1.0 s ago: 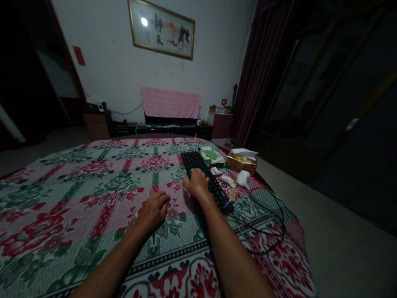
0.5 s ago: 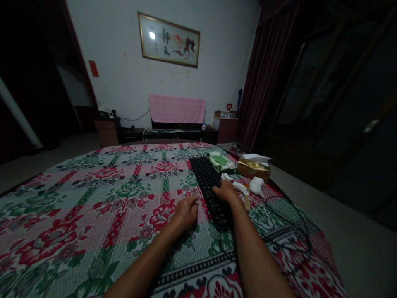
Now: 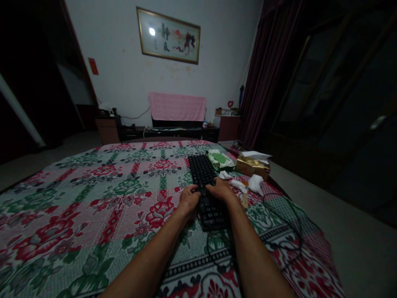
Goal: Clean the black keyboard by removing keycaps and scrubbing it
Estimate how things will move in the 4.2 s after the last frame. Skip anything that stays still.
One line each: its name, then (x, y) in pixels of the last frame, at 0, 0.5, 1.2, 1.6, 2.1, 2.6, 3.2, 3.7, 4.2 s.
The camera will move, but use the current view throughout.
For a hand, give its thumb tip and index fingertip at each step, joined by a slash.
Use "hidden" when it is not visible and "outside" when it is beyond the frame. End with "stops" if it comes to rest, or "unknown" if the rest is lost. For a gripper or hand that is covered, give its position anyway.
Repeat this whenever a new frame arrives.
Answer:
black wired keyboard: (205, 185) (180, 189) (55, 216) (11, 223) stops
right hand: (208, 185)/(212, 182) (183, 195)/(189, 185) (50, 239)/(62, 217) outside/(13, 233) (90, 231)/(89, 224) (149, 223)/(143, 227) (149, 230)/(142, 229) stops

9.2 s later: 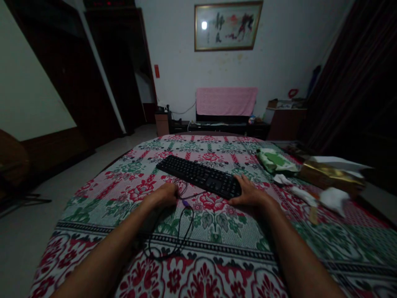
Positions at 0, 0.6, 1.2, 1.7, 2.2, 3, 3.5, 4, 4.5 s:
left hand: (172, 202)/(177, 199) (215, 186)/(217, 182) (211, 182)/(212, 175) unknown
right hand: (231, 202)/(233, 176) (217, 192)/(217, 170) (223, 191)/(213, 177) (239, 205)/(228, 208) (266, 196)/(257, 196) (283, 179)/(269, 177) (212, 177)/(205, 169) (231, 178)/(226, 171) (243, 177)/(243, 173)

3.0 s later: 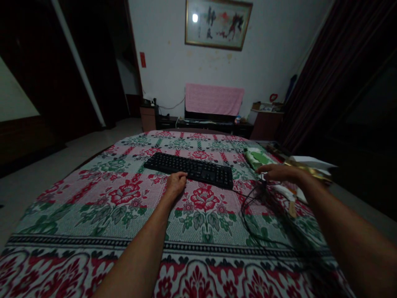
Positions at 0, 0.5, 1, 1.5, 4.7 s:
black wired keyboard: (189, 169) (189, 169) (189, 168) (193, 170) (199, 177)
left hand: (184, 177)/(187, 175) (184, 178)/(188, 175) (184, 178)/(187, 176) (164, 163)/(165, 157) (146, 163)/(151, 163)
right hand: (269, 178)/(256, 175) (204, 176)/(196, 168) (222, 177)/(217, 170) (232, 176)/(232, 171) (250, 171)/(242, 167)

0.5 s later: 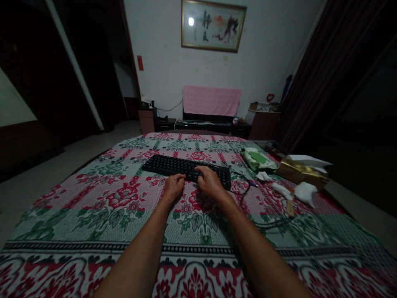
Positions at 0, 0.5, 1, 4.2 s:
black wired keyboard: (187, 170) (186, 169) (191, 171) (196, 178)
left hand: (182, 179)/(185, 176) (182, 179)/(185, 177) (162, 165)/(162, 159) (143, 165)/(148, 165)
right hand: (201, 176)/(193, 169) (220, 177)/(214, 170) (230, 176)/(230, 171) (247, 170)/(239, 167)

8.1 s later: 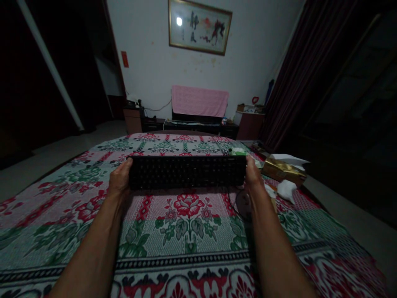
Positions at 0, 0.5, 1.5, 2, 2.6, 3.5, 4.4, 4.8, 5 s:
black wired keyboard: (188, 172) (180, 181) (175, 188) (174, 189) (178, 188) (182, 189) stops
small wooden-handled brush: (274, 204) (274, 204) (274, 204) (274, 204) (274, 204) hidden hidden (255, 172) (224, 174)
elongated crumpled white wipe: (270, 190) (270, 190) (270, 190) (270, 190) (270, 190) hidden (260, 181) (254, 177) (251, 175)

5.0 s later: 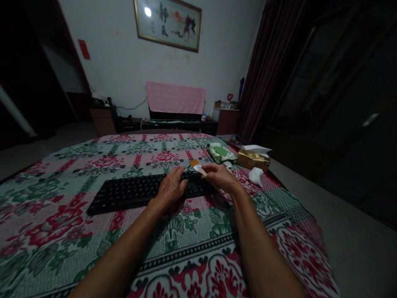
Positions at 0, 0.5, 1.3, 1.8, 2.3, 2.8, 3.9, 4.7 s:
small wooden-handled brush: (200, 169) (168, 172) (157, 177) (137, 169) (113, 171) (124, 173) (105, 173) (122, 174)
left hand: (184, 181)/(186, 168) (162, 181)/(165, 181) (161, 181)/(162, 180) (146, 170)/(148, 170) (118, 172)/(117, 173) (132, 173)/(133, 171) (114, 174)/(116, 171) (129, 174)/(132, 171)
right hand: (206, 176)/(200, 168) (175, 163)/(173, 166) (164, 173)/(164, 173) (166, 186)/(163, 184) stops

